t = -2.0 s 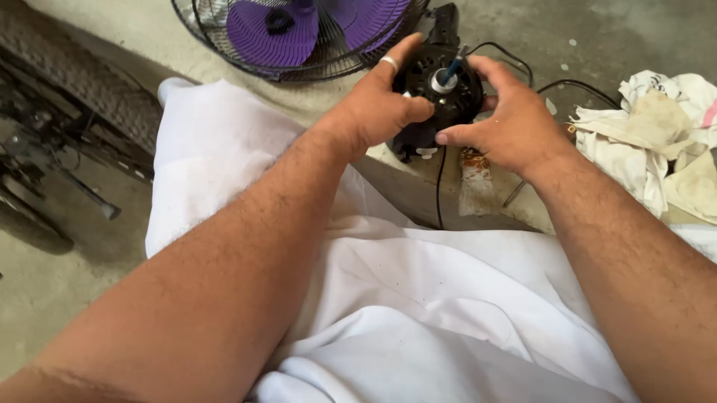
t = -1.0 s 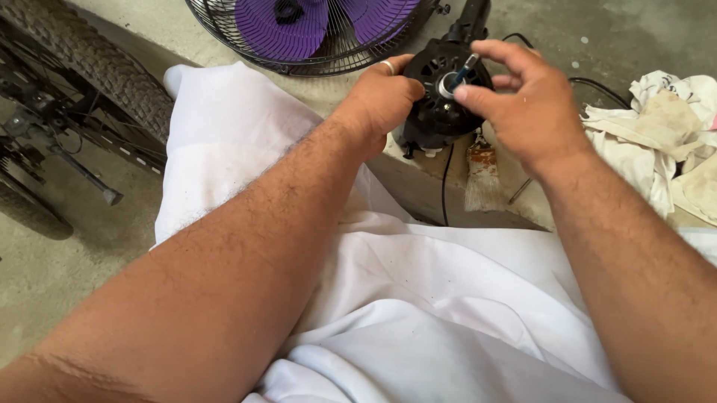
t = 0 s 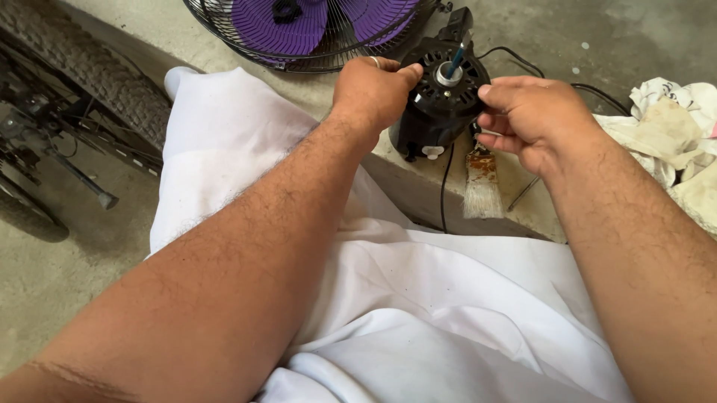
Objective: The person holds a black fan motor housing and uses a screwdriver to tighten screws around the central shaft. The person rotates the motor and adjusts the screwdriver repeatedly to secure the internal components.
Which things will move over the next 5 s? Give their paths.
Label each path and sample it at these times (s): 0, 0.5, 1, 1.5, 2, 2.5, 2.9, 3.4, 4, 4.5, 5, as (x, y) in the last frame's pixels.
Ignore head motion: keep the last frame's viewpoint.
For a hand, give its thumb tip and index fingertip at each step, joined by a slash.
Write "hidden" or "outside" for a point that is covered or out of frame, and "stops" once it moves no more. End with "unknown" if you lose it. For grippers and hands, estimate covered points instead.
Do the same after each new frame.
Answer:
black vented motor cover: (446, 79) (449, 70) (461, 31) (462, 64) (465, 101) (456, 109) (464, 65) (458, 50) (452, 75) stops
small silver screw: (447, 94) (446, 83) (453, 79) (460, 75) (468, 120) (466, 120) hidden hidden hidden hidden hidden
left hand: (419, 68)/(399, 69) (415, 59)/(407, 62) (422, 1)/(426, 25) (442, 51)/(447, 74) (459, 106)/(460, 121) (453, 107)/(454, 123) (448, 69)/(445, 69) (452, 43)/(443, 48) (437, 65)/(409, 82) (426, 63)/(406, 83) (431, 62)/(403, 66)
right hand: (484, 94)/(486, 89) (481, 77)/(490, 81) (501, 14)/(518, 36) (504, 54)/(517, 64) (507, 112)/(525, 84) (471, 127)/(477, 121) (550, 88)/(550, 73) (511, 53)/(513, 73) (495, 85)/(500, 102) stops

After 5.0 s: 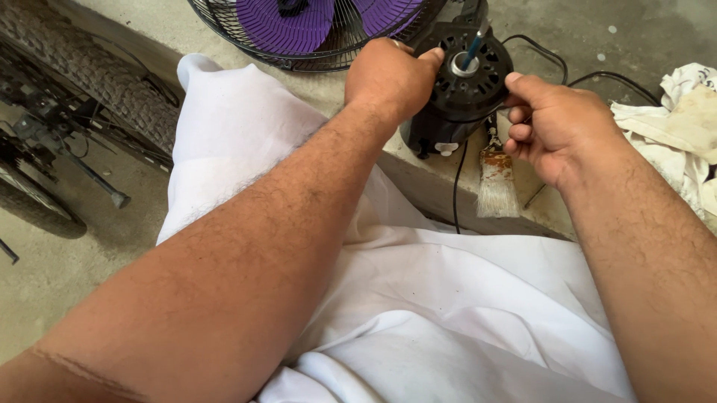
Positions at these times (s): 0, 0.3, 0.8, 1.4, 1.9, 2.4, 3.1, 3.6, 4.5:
black vented motor cover: (463, 69) (459, 71) (467, 72) (463, 77) (455, 92) (463, 84) (458, 94) (457, 97) (460, 88)
left hand: (440, 52)/(411, 58) (435, 57)/(417, 68) (441, 58)/(412, 64) (435, 66)/(416, 80) (429, 90)/(416, 94) (437, 74)/(414, 52) (436, 64)/(431, 73) (455, 167)/(420, 50) (448, 163)/(427, 60)
right hand: (511, 77)/(514, 98) (509, 84)/(510, 104) (518, 81)/(519, 98) (512, 96)/(507, 112) (497, 116)/(494, 129) (500, 113)/(493, 130) (496, 100)/(504, 124) (500, 115)/(511, 98) (477, 116)/(493, 71)

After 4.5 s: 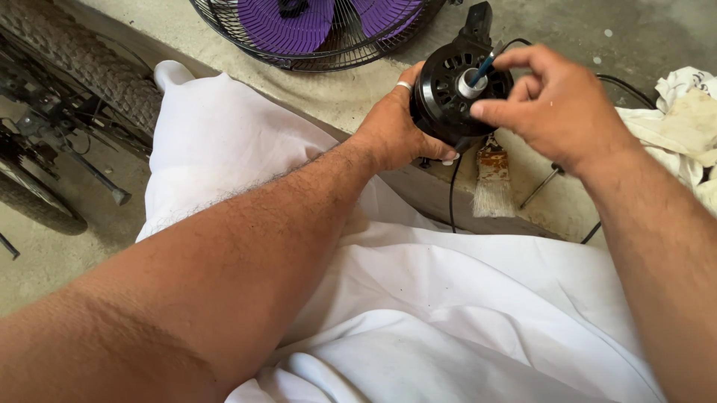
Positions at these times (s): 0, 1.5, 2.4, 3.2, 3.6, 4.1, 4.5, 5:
left hand: (452, 161)/(431, 60) (432, 52)/(427, 72) (433, 62)/(418, 76) (436, 65)/(422, 80) (439, 73)/(425, 87) (446, 83)/(425, 86) (447, 87)/(426, 91) (444, 76)/(415, 78)
right hand: (481, 114)/(496, 71) (499, 90)/(504, 108) (509, 74)/(512, 94) (507, 83)/(513, 99) (505, 98)/(510, 113) (506, 99)/(506, 114) (504, 97)/(504, 111) (503, 92)/(505, 81)

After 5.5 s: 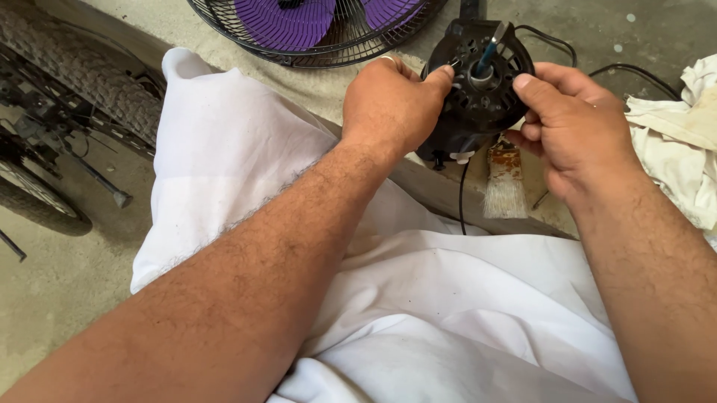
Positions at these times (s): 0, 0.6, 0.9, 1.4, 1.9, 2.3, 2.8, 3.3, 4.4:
black vented motor cover: (478, 76) (486, 63) (485, 64) (477, 81) (478, 86) (480, 91) (478, 88) (474, 86) (476, 92)
black fan motor body: (459, 119) (462, 110) (458, 111) (458, 117) (461, 113) (467, 112) (469, 106) (461, 109) (460, 110)
left hand: (449, 73)/(418, 98) (448, 47)/(421, 63) (453, 41)/(433, 63) (448, 63)/(424, 79) (451, 83)/(422, 86) (461, 90)/(431, 89) (458, 85)/(437, 93) (452, 90)/(429, 92) (443, 35)/(447, 55)
right hand: (520, 81)/(517, 73) (532, 72)/(525, 78) (530, 76)/(529, 87) (525, 84)/(525, 71) (522, 94)/(524, 83) (525, 98)/(518, 104) (518, 95)/(514, 97) (511, 97)/(512, 94) (509, 120)/(521, 78)

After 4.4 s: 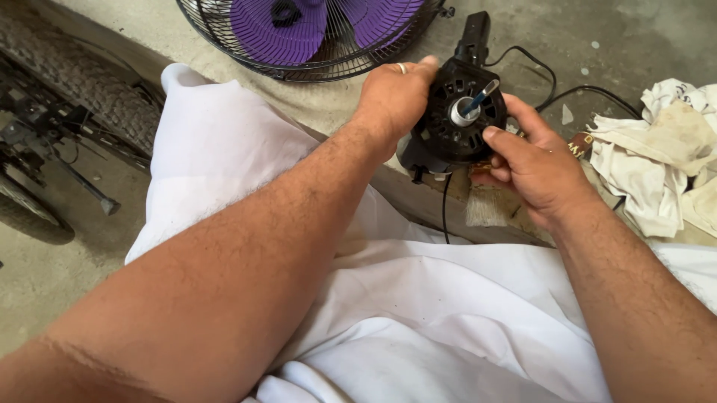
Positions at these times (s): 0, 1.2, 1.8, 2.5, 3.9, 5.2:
small silver screw: hidden hidden hidden hidden (498, 119) (458, 123)
left hand: (430, 62)/(433, 78) (437, 66)/(434, 68) (452, 167)/(431, 56) (461, 169)/(419, 55) (465, 169)/(416, 60) (468, 168)/(418, 60)
right hand: (488, 135)/(498, 99) (475, 127)/(480, 91) (482, 114)/(479, 105) (423, 175)/(467, 98) (504, 118)/(495, 107) (466, 127)/(471, 124)

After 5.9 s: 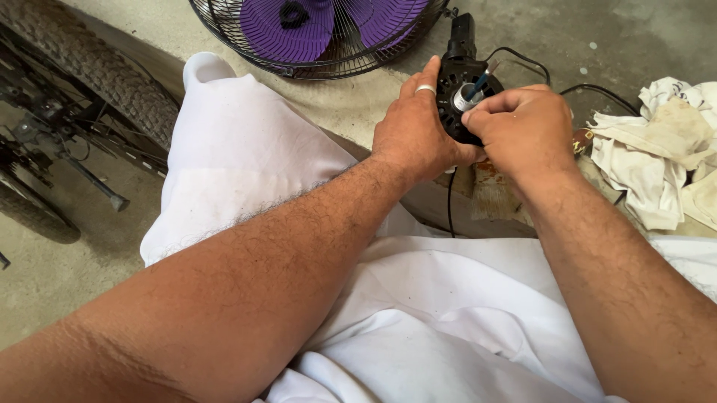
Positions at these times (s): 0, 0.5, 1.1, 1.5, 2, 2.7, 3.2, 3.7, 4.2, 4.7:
brown and yellow handled screwdriver: (579, 143) (579, 143) (579, 143) (579, 143) (530, 189) (595, 51) (531, 58) (540, 58) (520, 46) (515, 47)
right hand: (470, 122)/(477, 124) (479, 120)/(486, 117) (471, 122)/(483, 125) (557, 129)/(549, 121) (521, 141)/(537, 142) (626, 53)/(609, 45) (554, 49)/outside (525, 61)/(558, 12) (534, 33)/outside (536, 37)/outside

